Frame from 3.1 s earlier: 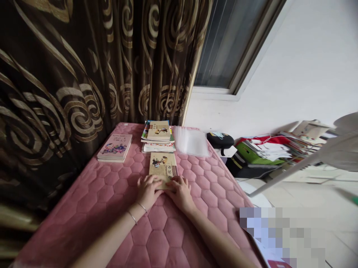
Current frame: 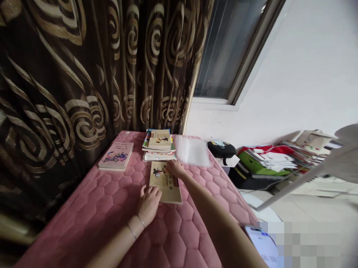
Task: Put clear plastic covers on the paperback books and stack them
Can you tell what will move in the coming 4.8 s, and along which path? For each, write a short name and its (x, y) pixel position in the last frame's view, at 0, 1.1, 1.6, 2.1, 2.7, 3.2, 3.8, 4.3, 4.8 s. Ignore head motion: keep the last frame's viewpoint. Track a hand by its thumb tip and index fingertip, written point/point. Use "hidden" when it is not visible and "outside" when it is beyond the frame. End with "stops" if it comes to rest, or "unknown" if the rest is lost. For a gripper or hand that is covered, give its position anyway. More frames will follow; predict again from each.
left hand: (159, 199)/(163, 197) (142, 176)/(149, 172) (162, 191)/(164, 188) (148, 189)/(151, 186) (152, 190)/(151, 185) (153, 190)/(151, 180) (146, 189)/(150, 183) (156, 190)/(151, 183) (146, 175)/(146, 173)
right hand: (168, 166)/(168, 164) (182, 179)/(185, 184) (170, 188)/(171, 185) (185, 189)/(185, 189) (182, 191)/(183, 187) (176, 189)/(178, 186) (187, 189)/(184, 189) (169, 171)/(170, 168) (174, 180)/(179, 184)

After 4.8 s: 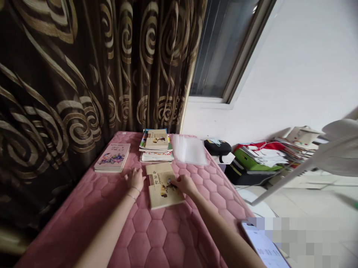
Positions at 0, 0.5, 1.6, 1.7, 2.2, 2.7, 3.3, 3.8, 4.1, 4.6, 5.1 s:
beige illustrated paperback book: (164, 185) (163, 181) (163, 181) (164, 181) (163, 178) (164, 175) (168, 173) (170, 171) (168, 172) (168, 174) (167, 178)
left hand: (143, 176)/(143, 174) (152, 177)/(149, 174) (156, 176)/(152, 178) (156, 175)/(153, 176) (154, 170)/(153, 172) (156, 164)/(155, 167) (153, 176)/(155, 171) (152, 171)/(157, 169) (154, 175)/(155, 170) (158, 170)/(155, 168) (157, 175)/(153, 177)
right hand: (171, 179)/(176, 183) (172, 180)/(177, 186) (173, 180)/(174, 178) (174, 180)/(176, 177) (172, 174)/(172, 180) (172, 166)/(174, 170) (179, 179)/(176, 173) (184, 173)/(179, 168) (180, 178)/(178, 173) (178, 170)/(178, 176) (176, 174)/(176, 181)

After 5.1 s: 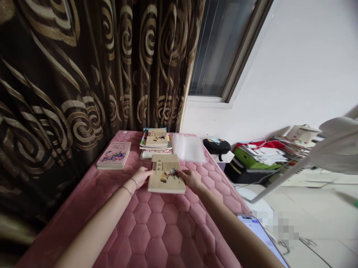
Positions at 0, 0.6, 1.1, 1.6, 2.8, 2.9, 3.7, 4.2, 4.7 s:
beige illustrated paperback book: (167, 173) (139, 170) (116, 153) (115, 153) (114, 153) (114, 153) (116, 150) stops
left hand: (157, 171)/(154, 173) (130, 169)/(125, 166) (107, 153)/(107, 150) (104, 157)/(105, 156) (100, 160)/(101, 154) (99, 159)/(100, 153) (153, 184)/(154, 178) stops
right hand: (176, 170)/(176, 177) (151, 167)/(152, 173) (127, 149)/(127, 152) (127, 150)/(126, 153) (124, 157)/(124, 157) (125, 158)/(125, 158) (182, 171)/(179, 170) (185, 156)/(184, 155) (197, 148)/(195, 148)

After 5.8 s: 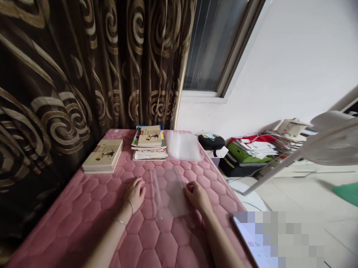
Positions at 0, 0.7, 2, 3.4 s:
clear plastic book cover: (171, 191) (164, 190) (167, 204) (150, 198)
left hand: (143, 187)/(146, 184) (158, 189)/(156, 184) (165, 209)/(164, 191) (165, 215)/(164, 192)
right hand: (186, 188)/(187, 187) (164, 195)/(157, 194) (184, 192)/(180, 188) (151, 143)/(148, 141)

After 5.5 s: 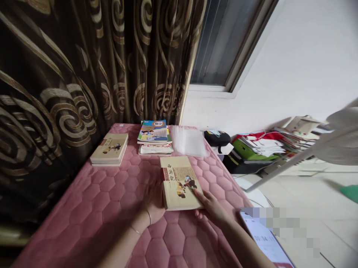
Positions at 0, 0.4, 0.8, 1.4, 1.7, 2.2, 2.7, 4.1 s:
beige illustrated paperback book: (180, 182) (179, 189) stops
left hand: (165, 199)/(167, 183) (156, 200)/(163, 185) (164, 217)/(166, 191) (164, 214)/(166, 192) (164, 214)/(166, 193) (162, 217)/(167, 193) (162, 217)/(167, 197) (160, 218)/(166, 198)

